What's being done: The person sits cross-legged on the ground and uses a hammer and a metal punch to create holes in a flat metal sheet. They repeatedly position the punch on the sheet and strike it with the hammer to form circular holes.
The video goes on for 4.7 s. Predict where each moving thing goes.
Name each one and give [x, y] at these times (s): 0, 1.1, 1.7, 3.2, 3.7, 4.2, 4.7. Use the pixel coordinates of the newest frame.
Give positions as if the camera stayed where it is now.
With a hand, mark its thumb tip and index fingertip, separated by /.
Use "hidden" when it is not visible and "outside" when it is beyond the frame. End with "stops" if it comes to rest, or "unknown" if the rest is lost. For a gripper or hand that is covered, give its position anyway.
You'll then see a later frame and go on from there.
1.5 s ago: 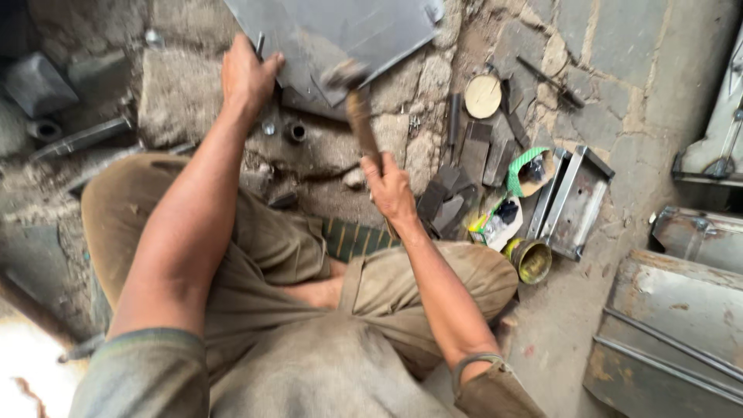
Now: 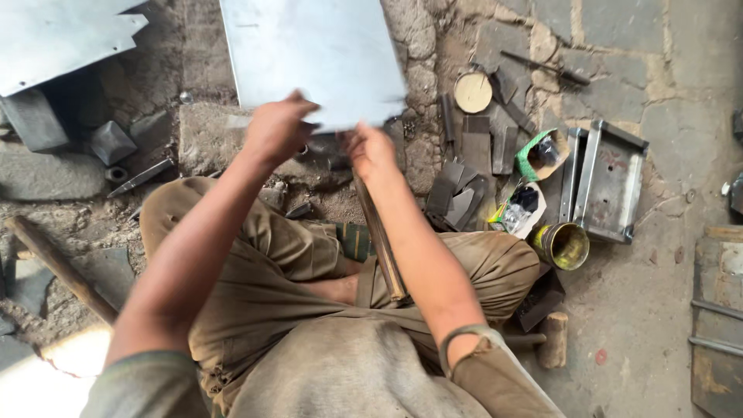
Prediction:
notched flat metal sheet: [311, 56] [312, 100] stops
wooden-handled hammer: [371, 221] hidden [370, 220] [438, 167] [421, 170] [390, 177] [362, 242]
slim metal punch: hidden [238, 156] [260, 120] [311, 126] [309, 127] [305, 126] [269, 184]
left hand: [322, 119]/[325, 104] [255, 123]/[251, 130] [248, 102]/[238, 99] [323, 136]/[315, 127] [321, 136]/[312, 128] [313, 122]/[304, 115] [283, 154]/[281, 152]
right hand: [354, 111]/[347, 114] [346, 138]/[343, 140] [363, 232]/[373, 225] [452, 214]/[442, 212] [431, 194]/[422, 207] [401, 212]/[404, 221] [362, 244]/[368, 261]

